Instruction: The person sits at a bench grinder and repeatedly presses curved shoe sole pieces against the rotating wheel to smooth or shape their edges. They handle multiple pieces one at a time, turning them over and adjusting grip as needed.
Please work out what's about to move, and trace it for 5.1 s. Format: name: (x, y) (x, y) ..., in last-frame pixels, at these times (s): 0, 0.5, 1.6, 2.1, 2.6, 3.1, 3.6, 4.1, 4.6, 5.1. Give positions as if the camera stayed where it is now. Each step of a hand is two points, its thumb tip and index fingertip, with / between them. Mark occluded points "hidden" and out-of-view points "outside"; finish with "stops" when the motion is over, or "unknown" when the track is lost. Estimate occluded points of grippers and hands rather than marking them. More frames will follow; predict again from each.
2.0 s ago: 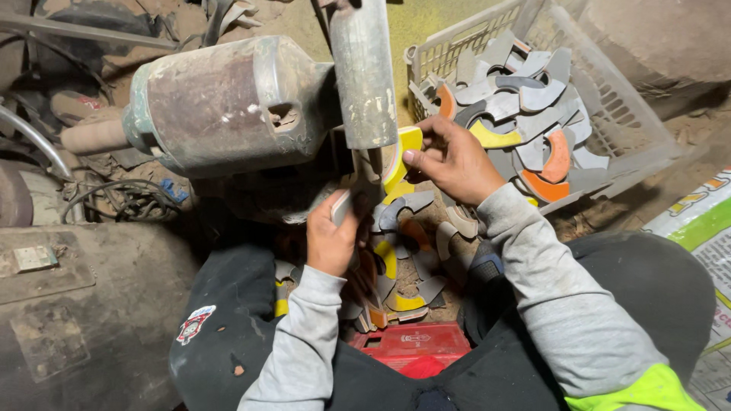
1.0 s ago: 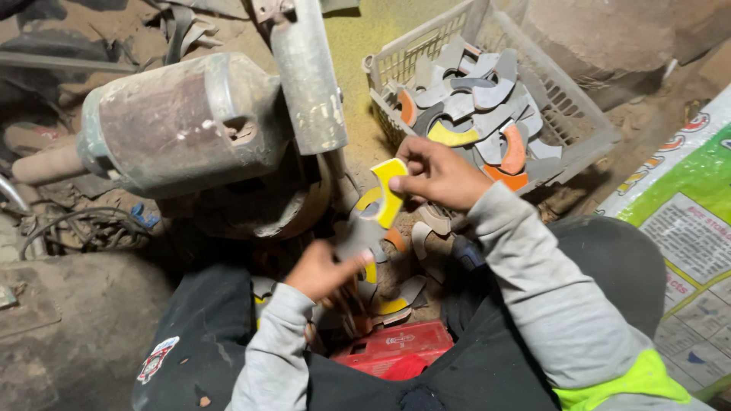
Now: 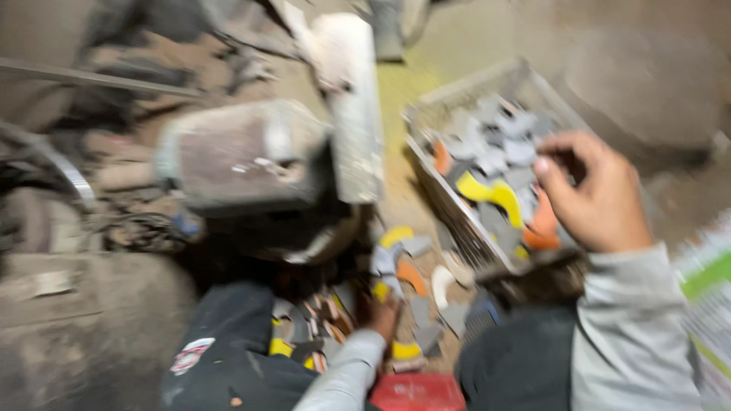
yellow curved sole piece: (382, 292) hidden (435, 191) (407, 197) (420, 217) (409, 202) (412, 210) (412, 212) (403, 209) (401, 206)
left hand: (401, 301)/(405, 289) (416, 297)/(415, 281) (505, 252)/(509, 263) (469, 261)/(470, 272) (459, 256)/(463, 266) (463, 268)/(466, 281) (453, 259)/(456, 270) (459, 266)/(443, 248) (469, 239)/(472, 242) (471, 243)/(470, 227)
right hand: (542, 164)/(542, 150) (476, 203)/(482, 183) (441, 172)/(438, 170) (402, 183)/(403, 175) (399, 176)/(397, 160) (405, 190)/(401, 184) (395, 175)/(396, 163) (410, 218)/(419, 199) (404, 217)/(398, 188) (398, 212)/(393, 186)

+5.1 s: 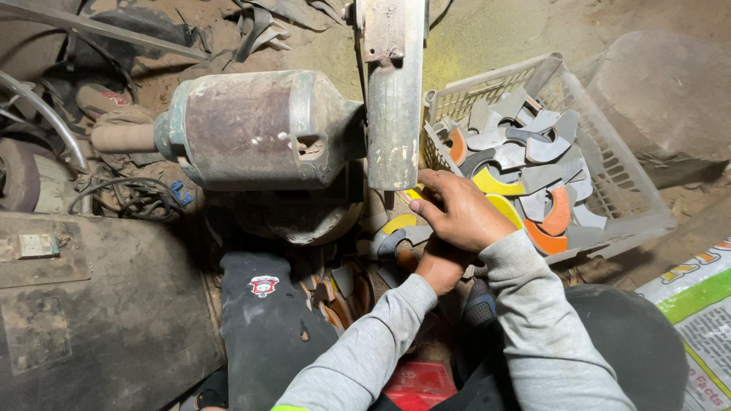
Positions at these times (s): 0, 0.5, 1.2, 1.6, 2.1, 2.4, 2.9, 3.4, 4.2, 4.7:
yellow curved sole piece: (416, 198) (412, 196) (407, 212) (406, 215) (406, 215) (405, 214) (405, 209) (406, 211) (435, 218) (416, 209)
left hand: (480, 242)/(480, 225) (467, 247)/(473, 235) (438, 263)/(447, 252) (422, 255)/(424, 257) (414, 246)/(423, 245) (412, 242)/(421, 242) (408, 233)/(416, 237) (429, 256)/(437, 250) (461, 270)/(455, 251) (469, 264)/(478, 240)
right hand: (413, 203)/(409, 175) (412, 198)/(422, 171) (406, 195)/(408, 180) (407, 183)/(407, 167) (407, 178)/(410, 161) (409, 182)/(412, 164) (401, 177)/(412, 158) (410, 189)/(410, 172) (436, 218)/(428, 193) (417, 213)/(431, 187)

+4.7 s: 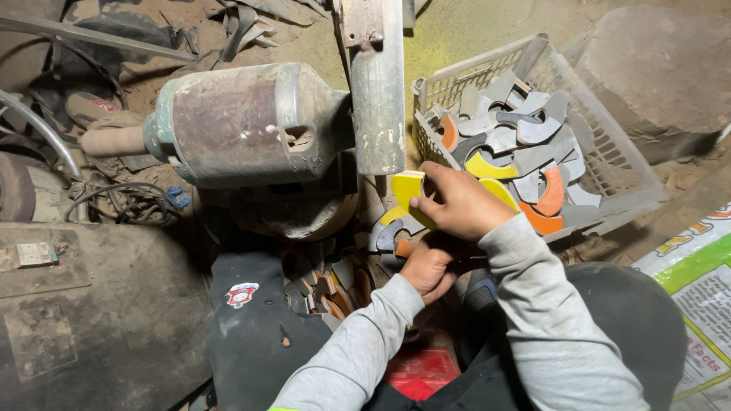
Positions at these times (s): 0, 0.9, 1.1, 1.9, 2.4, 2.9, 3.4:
yellow curved sole piece: (411, 196) (404, 188) (403, 187) (403, 193) (398, 188) stops
left hand: (467, 248)/(475, 224) (472, 225)/(480, 209) (472, 225)/(479, 210) (439, 246)/(447, 230) (417, 234)/(426, 211) (411, 224)/(418, 209) (412, 214)/(415, 202)
right hand: (413, 201)/(425, 174) (409, 194)/(414, 173) (409, 190)/(412, 166) (405, 175)/(418, 151) (405, 159)/(415, 151) (397, 151)/(414, 145) (396, 146)/(415, 136)

